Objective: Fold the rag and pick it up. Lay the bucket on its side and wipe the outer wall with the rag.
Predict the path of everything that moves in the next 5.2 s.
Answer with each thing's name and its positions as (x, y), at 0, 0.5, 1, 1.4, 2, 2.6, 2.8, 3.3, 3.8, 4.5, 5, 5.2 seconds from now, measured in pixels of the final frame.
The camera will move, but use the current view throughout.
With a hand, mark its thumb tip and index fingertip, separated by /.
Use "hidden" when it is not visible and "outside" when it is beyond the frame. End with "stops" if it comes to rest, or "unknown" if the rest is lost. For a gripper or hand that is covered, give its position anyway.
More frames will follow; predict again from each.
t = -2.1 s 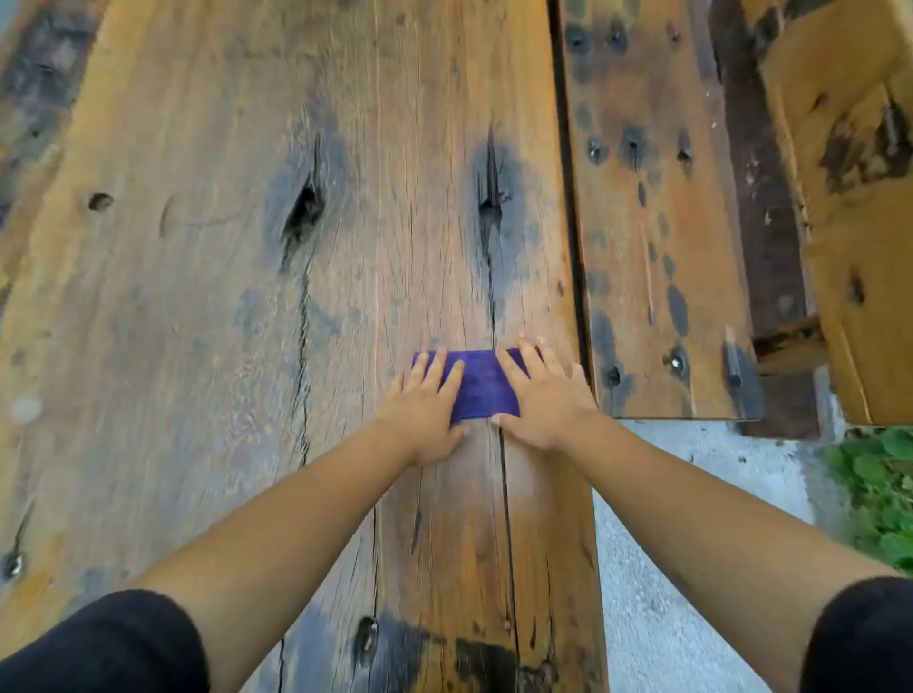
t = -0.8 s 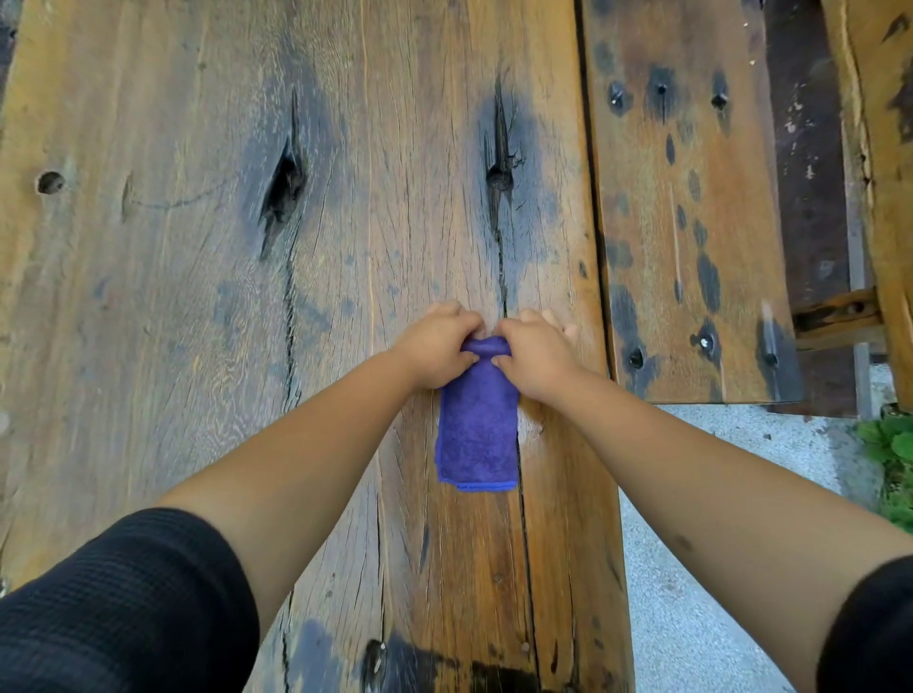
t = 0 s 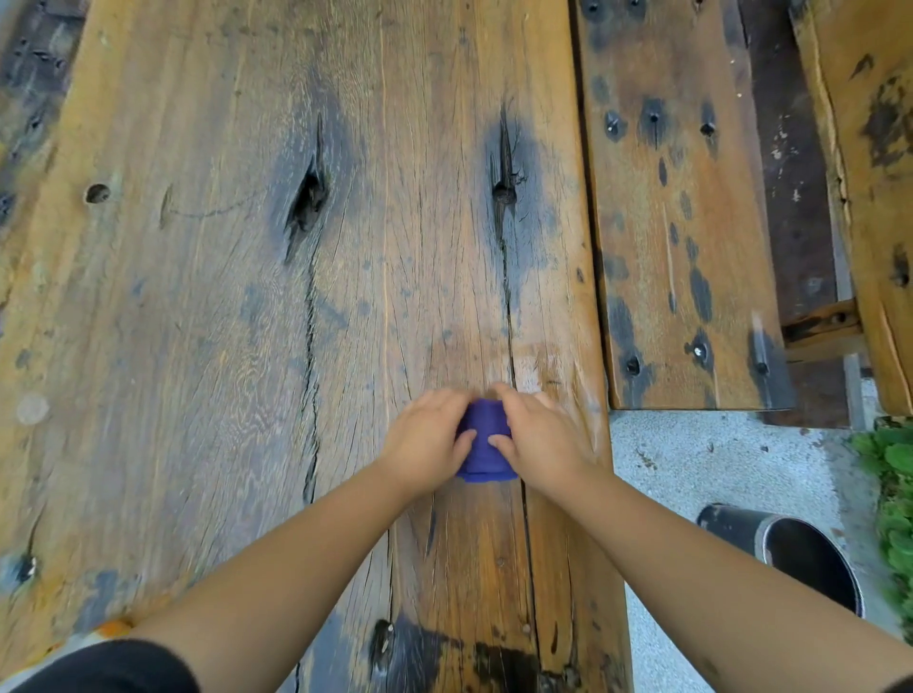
purple rag: (486, 439) (499, 437) (599, 606) outside outside outside outside (836, 641) (867, 653) (782, 561) (780, 535) (759, 517)
black bucket with silver rim: (782, 557) (782, 557) (782, 557) (782, 557) (782, 557) (782, 557) (782, 557) (782, 557) (788, 566) (703, 549) (703, 543) (708, 550)
left hand: (473, 433)/(473, 401) (488, 442)/(472, 429) (599, 613)/(574, 537) outside outside outside outside (746, 605)/(765, 586) (801, 591)/(788, 575) (750, 539)/(774, 520) (724, 540)/(746, 490) (730, 547)/(751, 502)
right hand: (487, 438)/(492, 390) (503, 448)/(515, 417) (619, 617)/(650, 568) outside outside outside outside (837, 643)/(867, 656) (870, 656)/(906, 675) (764, 560)/(775, 564) (769, 526)/(789, 524) (738, 513)/(746, 500)

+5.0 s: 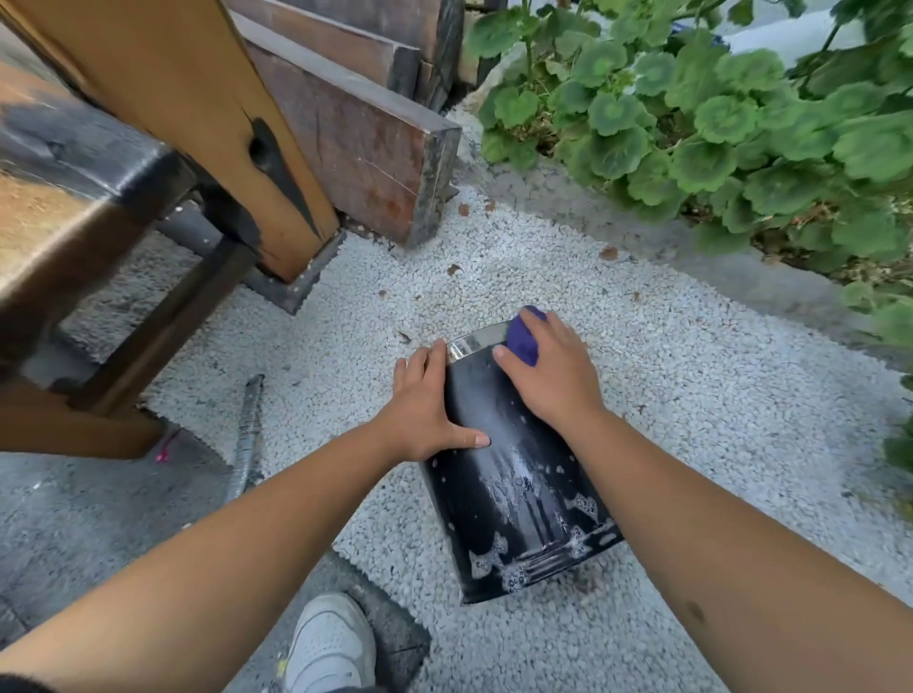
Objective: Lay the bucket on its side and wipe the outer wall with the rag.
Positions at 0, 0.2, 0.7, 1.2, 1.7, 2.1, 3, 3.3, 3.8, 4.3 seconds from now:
purple rag: (528, 337) (470, 352) (563, 354) (557, 385) (460, 323) (551, 353) (485, 368) (493, 369) (577, 366) (522, 343)
black bucket with silver rim: (514, 460) (522, 463) (518, 459) (508, 512) (480, 399) (471, 400) (481, 400) (475, 397) (473, 399) (469, 394)
left hand: (489, 440)/(436, 339) (496, 444)/(456, 345) (490, 437)/(436, 340) (470, 420)/(481, 415) (449, 395)/(449, 373) (457, 389)/(424, 327) (453, 379)/(405, 312) (444, 375)/(396, 313) (450, 376)/(410, 306) (454, 374)/(414, 303)
right hand: (496, 346)/(523, 310) (430, 388)/(439, 351) (550, 364)/(551, 342) (553, 379)/(541, 370) (446, 342)/(453, 303) (540, 365)/(547, 338) (453, 386)/(467, 351) (477, 388)/(479, 358) (565, 386)/(569, 355) (547, 325)/(540, 306)

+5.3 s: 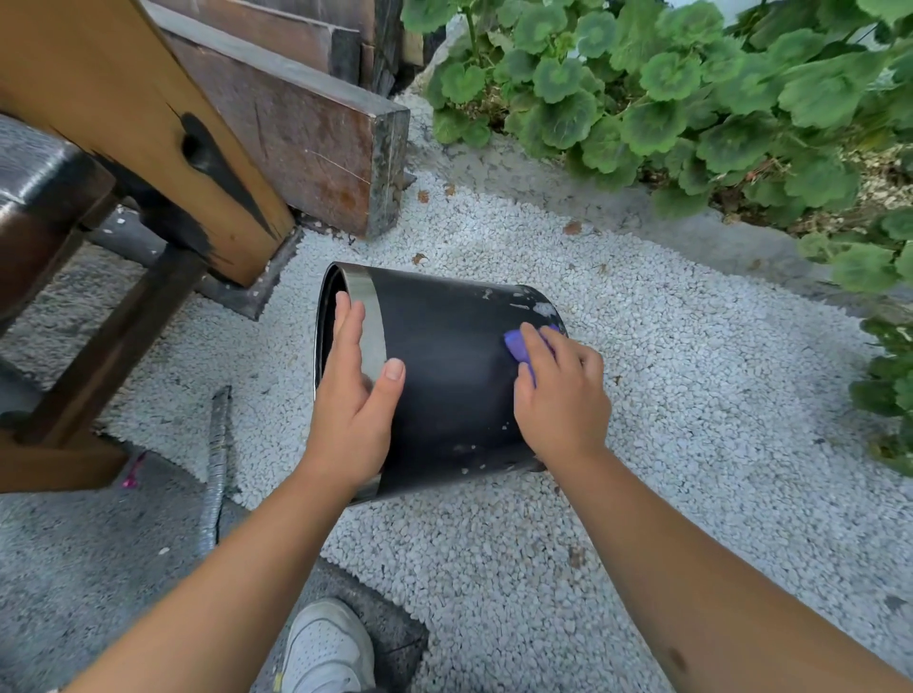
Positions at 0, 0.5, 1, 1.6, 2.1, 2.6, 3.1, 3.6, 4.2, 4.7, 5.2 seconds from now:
purple rag: (528, 350) (517, 351) (418, 319) (546, 340) (445, 343) (509, 362) (521, 357) (412, 383) (528, 391) (480, 356) (521, 362)
black bucket with silver rim: (439, 379) (438, 374) (462, 406) (459, 403) (460, 397) (452, 392) (438, 389) (447, 381) (452, 377) (454, 359) (452, 355)
left hand: (396, 357)/(360, 302) (410, 435)/(378, 345) (440, 406)/(407, 306) (455, 371)/(412, 312) (433, 335)/(395, 286) (413, 322)/(390, 289) (388, 314)/(379, 284) (374, 307)/(369, 279) (395, 340)/(392, 316) (420, 367)/(390, 312) (414, 350)/(389, 287)
right hand: (525, 369)/(527, 329) (512, 364)/(516, 331) (412, 327)/(403, 293) (546, 346)/(532, 329) (436, 360)/(436, 329) (498, 383)/(502, 351) (517, 368)/(509, 345) (395, 407)/(393, 359) (499, 400)/(524, 367) (467, 371)/(477, 334) (509, 375)/(515, 343)

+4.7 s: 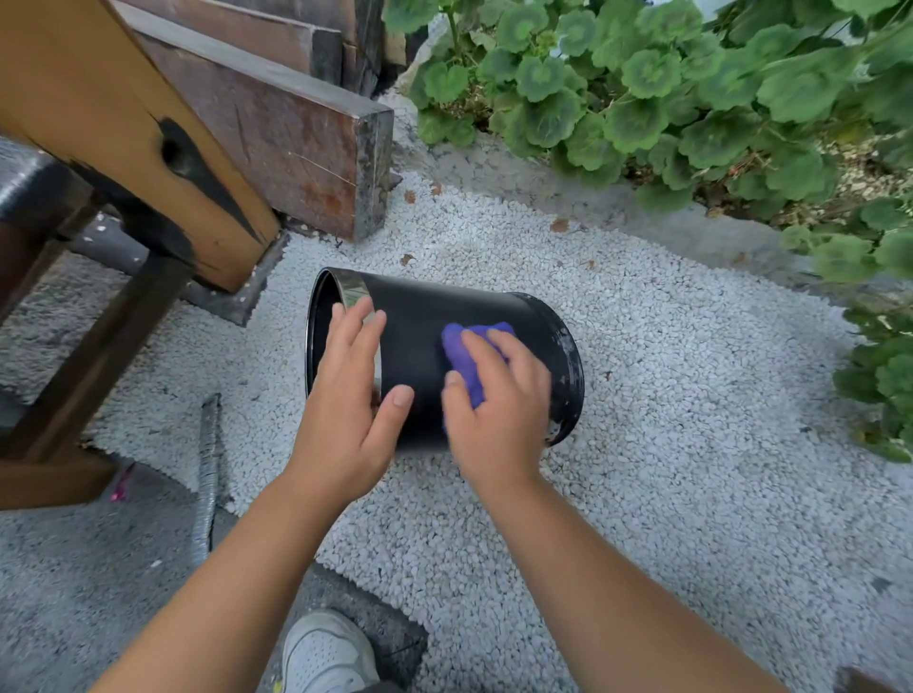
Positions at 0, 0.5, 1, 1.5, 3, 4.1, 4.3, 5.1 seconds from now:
purple rag: (469, 357) (510, 361) (525, 378) (533, 332) (548, 338) (464, 333) (515, 340) (562, 329)
black bucket with silver rim: (442, 361) (440, 357) (427, 359) (431, 364) (428, 364) (439, 390) (437, 392) (436, 378)
left hand: (409, 371)/(377, 316) (402, 354)/(375, 290) (364, 398)/(321, 332) (398, 374)/(343, 279) (402, 395)/(345, 306) (386, 335)/(354, 286) (387, 335)/(346, 282) (416, 356)/(365, 277)
right hand: (456, 372)/(465, 336) (498, 374)/(503, 343) (512, 379)/(527, 345) (522, 325)/(525, 299) (544, 345)/(545, 310) (466, 365)/(459, 317) (511, 367)/(512, 325) (557, 347)/(553, 306)

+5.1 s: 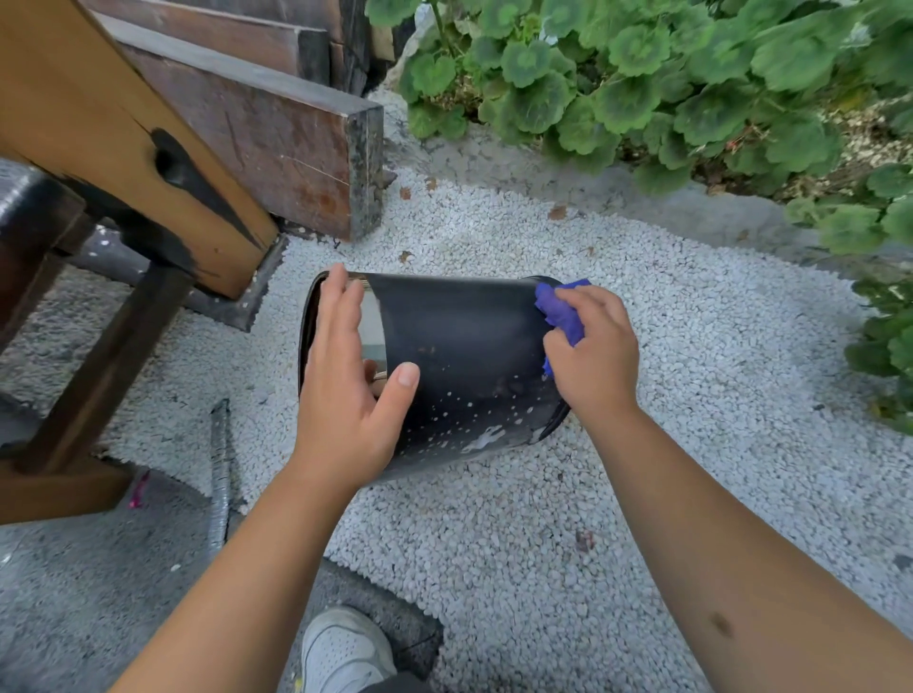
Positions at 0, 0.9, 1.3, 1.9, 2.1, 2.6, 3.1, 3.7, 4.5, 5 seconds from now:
purple rag: (562, 317) (439, 341) (546, 368) (482, 351) (396, 343) (548, 345) (540, 342) (534, 332) (395, 336) (377, 340)
black bucket with silver rim: (434, 372) (432, 366) (426, 365) (408, 363) (424, 351) (424, 350) (413, 360) (401, 382) stops
left hand: (412, 350)/(358, 274) (395, 331)/(357, 269) (389, 323)/(337, 265) (367, 387)/(311, 301) (399, 365)/(354, 291) (442, 359)/(378, 286) (417, 393)/(344, 308) (402, 379)/(319, 296) (386, 366)/(411, 322) (371, 362)/(371, 316)
right hand: (557, 335)/(552, 295) (420, 358)/(434, 325) (528, 374)/(548, 347) (479, 340)/(492, 313) (374, 361)/(383, 316) (541, 339)/(551, 310) (540, 326)/(543, 302) (559, 321)/(563, 296) (415, 312)/(396, 287) (363, 331)/(416, 273)

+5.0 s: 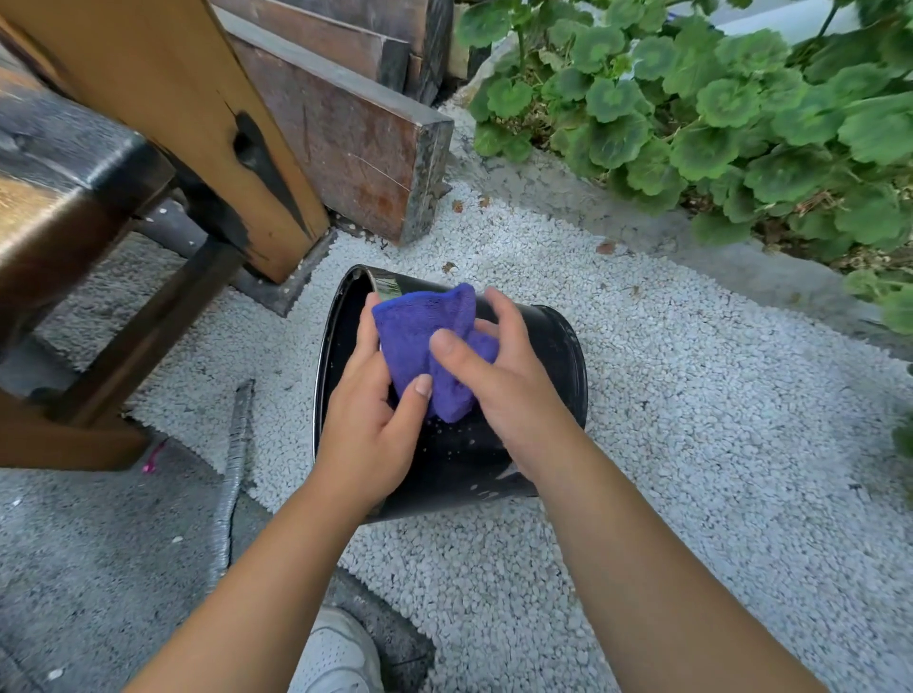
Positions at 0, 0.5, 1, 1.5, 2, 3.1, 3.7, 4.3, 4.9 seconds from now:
purple rag: (432, 347) (445, 341) (560, 358) (572, 346) (476, 364) (534, 359) (515, 377) (527, 354) (543, 381)
black bucket with silver rim: (448, 394) (446, 396) (450, 396) (458, 395) (459, 389) (463, 379) (460, 382) (471, 376) (460, 380)
left hand: (424, 368)/(428, 322) (439, 395)/(373, 306) (445, 396)/(394, 306) (453, 399)/(406, 308) (438, 370)/(402, 296) (460, 417)/(414, 332) (433, 415)/(385, 333) (461, 410)/(418, 327) (438, 412)/(392, 323)
right hand: (428, 337)/(476, 287) (443, 331)/(467, 292) (576, 359)/(563, 356) (568, 361)/(576, 310) (471, 403)/(471, 345) (526, 383)/(539, 334) (508, 402)/(514, 363) (519, 354)/(542, 321) (527, 400)/(542, 364)

